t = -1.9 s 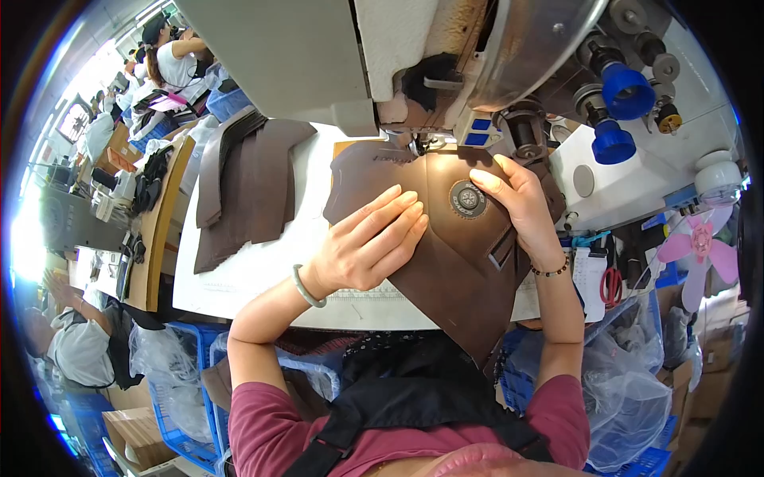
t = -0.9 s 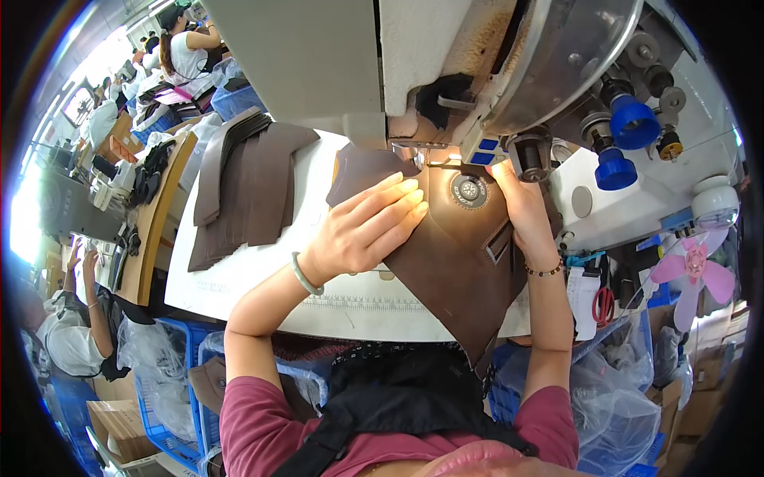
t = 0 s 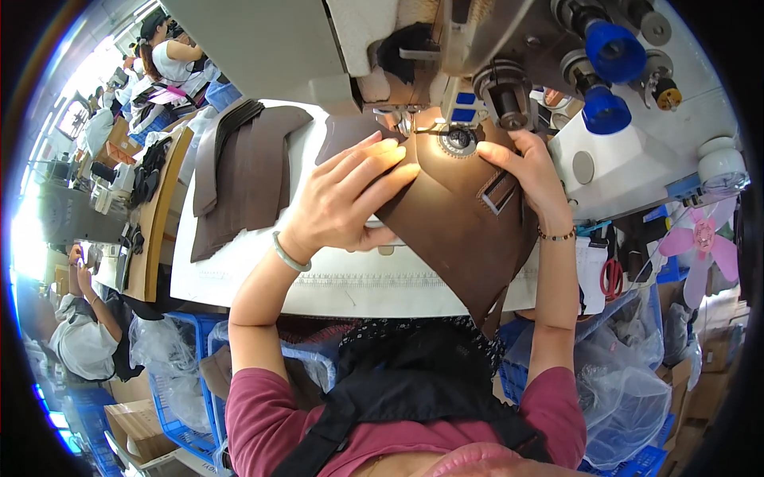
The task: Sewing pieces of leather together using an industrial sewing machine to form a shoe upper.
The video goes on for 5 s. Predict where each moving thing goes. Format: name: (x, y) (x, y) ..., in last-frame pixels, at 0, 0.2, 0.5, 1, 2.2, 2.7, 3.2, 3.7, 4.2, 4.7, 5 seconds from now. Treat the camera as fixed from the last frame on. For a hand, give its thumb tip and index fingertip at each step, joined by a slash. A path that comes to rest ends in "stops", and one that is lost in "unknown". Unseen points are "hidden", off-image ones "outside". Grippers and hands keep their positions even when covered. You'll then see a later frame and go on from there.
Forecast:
brown leather shoe upper with dial and side strip: (449, 191) (456, 174) (447, 197) (444, 192) (444, 187) (445, 190) (441, 193) (438, 195) (429, 199) (429, 202) (430, 207)
left hand: (403, 210)/(408, 162) (390, 172)/(394, 143) (394, 198)/(409, 174) (401, 194)/(413, 178) (408, 187)/(416, 166) (401, 190)/(420, 160) (386, 194)/(414, 154) (404, 204)/(410, 158) (394, 212)/(410, 167) (391, 197)/(411, 170) (390, 216)/(414, 184)
right hand: (481, 147)/(480, 143) (477, 144)/(471, 136) (477, 143)/(472, 139) (479, 145)/(469, 136) (484, 138)/(481, 123) (484, 134)/(483, 119) (482, 142)/(479, 132) (483, 151)/(480, 143) (482, 153)/(474, 141) (469, 176)/(454, 163) (470, 178)/(457, 159)

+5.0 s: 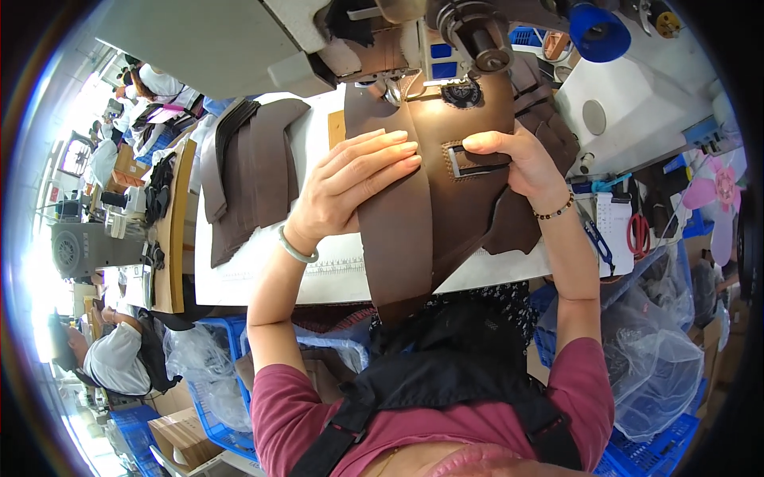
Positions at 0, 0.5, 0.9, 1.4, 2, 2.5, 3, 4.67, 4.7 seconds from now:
brown leather shoe upper with dial and side strip: (436, 176) (436, 174) (438, 175) (436, 166) (434, 159) (429, 160) (426, 161) (431, 152) (432, 151)
left hand: (394, 192)/(414, 155) (400, 193)/(416, 160) (403, 183)/(416, 164) (393, 178)/(408, 156) (385, 164)/(403, 137) (385, 179)/(399, 142) (380, 180)/(400, 146) (380, 171)/(395, 136) (380, 168)/(395, 134)
right hand: (473, 141)/(457, 123) (476, 137)/(461, 124) (475, 131)/(462, 122) (472, 133)/(463, 123) (466, 112)/(457, 104) (474, 98)/(469, 91) (475, 97)/(471, 89) (487, 73)/(477, 64) (488, 71)/(479, 64)

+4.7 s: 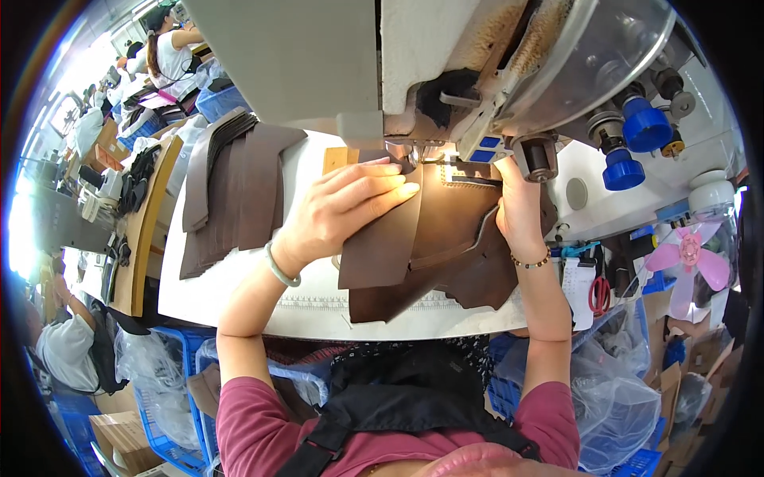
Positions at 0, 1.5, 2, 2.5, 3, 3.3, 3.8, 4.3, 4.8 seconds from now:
left hand: (380, 218)/(402, 189) (387, 223)/(405, 210) (386, 212)/(406, 195) (386, 214)/(408, 193) (388, 221)/(406, 205) (389, 222)/(404, 211) (387, 211)/(401, 189) (390, 208)/(407, 180) (397, 214)/(406, 189)
right hand: (495, 143)/(488, 134) (478, 181)/(473, 175) (478, 161)/(479, 169) (478, 154)/(472, 151) (475, 154)/(473, 155) (483, 158)/(479, 156) (483, 144)/(478, 141) (483, 140)/(479, 139) (507, 141)/(508, 150)

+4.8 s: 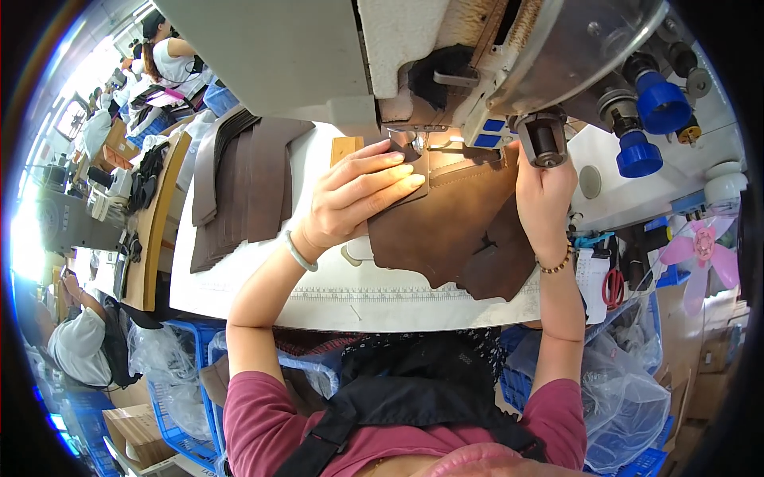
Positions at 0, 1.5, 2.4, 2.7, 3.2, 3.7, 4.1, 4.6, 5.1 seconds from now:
brown leather shoe upper with dial and side strip: (442, 193) (444, 186) (435, 185) (431, 199) (425, 198) (423, 197) (423, 194) stops
left hand: (405, 204)/(413, 178) (380, 191)/(413, 167) (371, 183)/(421, 169) (398, 195)/(415, 172) (381, 184)/(416, 170) (375, 194)/(420, 173) (370, 189)/(419, 169) (365, 188)/(417, 167) (385, 195)/(412, 165)
right hand: (518, 127)/(520, 137) (519, 121)/(528, 132) (530, 169)/(517, 160) (474, 210)/(448, 181) (455, 206)/(445, 189) (459, 212)/(445, 190) (461, 208)/(443, 181) (458, 208)/(441, 178) (456, 201)/(440, 173)

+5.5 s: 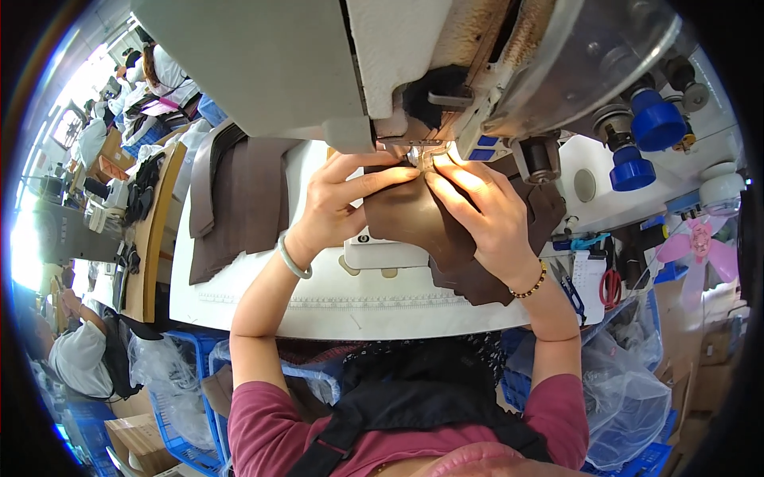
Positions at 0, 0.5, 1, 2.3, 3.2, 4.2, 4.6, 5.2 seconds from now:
brown leather shoe upper with dial and side strip: (418, 196) (422, 188) (426, 187) (428, 179) (417, 176) (407, 175) stops
left hand: (393, 203)/(405, 170) (390, 194)/(401, 167) (382, 192)/(395, 165) (387, 204)/(408, 183) (394, 205)/(414, 186) (383, 200)/(408, 186) stops
right hand: (452, 207)/(434, 179) (451, 200)/(436, 171) (458, 195)/(447, 170) (511, 147)/(494, 139) (485, 149)/(474, 161) (472, 203)/(464, 186) (456, 210)/(455, 202) (447, 214)/(448, 202)

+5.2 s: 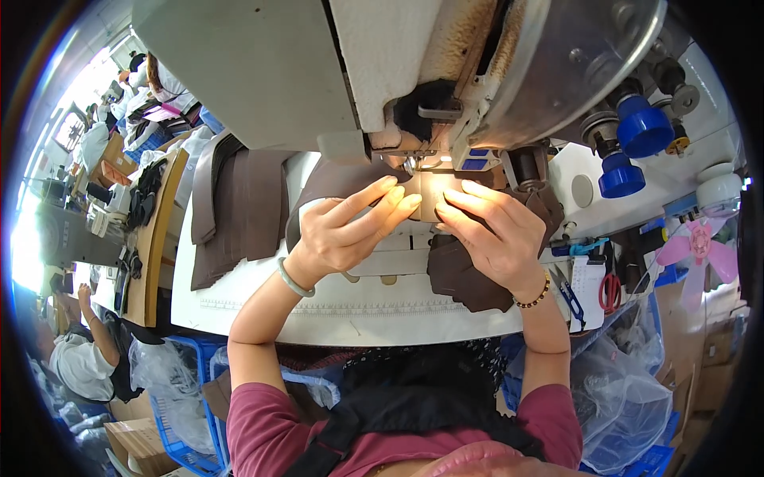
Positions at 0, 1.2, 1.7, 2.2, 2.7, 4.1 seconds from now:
brown leather shoe upper with dial and side strip: (406, 184) (416, 180) (411, 172) (409, 169) (411, 165) (237, 119)
left hand: (383, 207)/(406, 199) (388, 198)/(403, 188) (382, 190)/(394, 175) (384, 188)/(392, 172) (385, 187)/(395, 169) (291, 144)/(286, 121)
right hand: (446, 221)/(448, 210) (453, 202)/(456, 188) (455, 189)/(466, 180) (459, 186)/(460, 173) (456, 184)/(459, 178) (496, 165)/(494, 147)

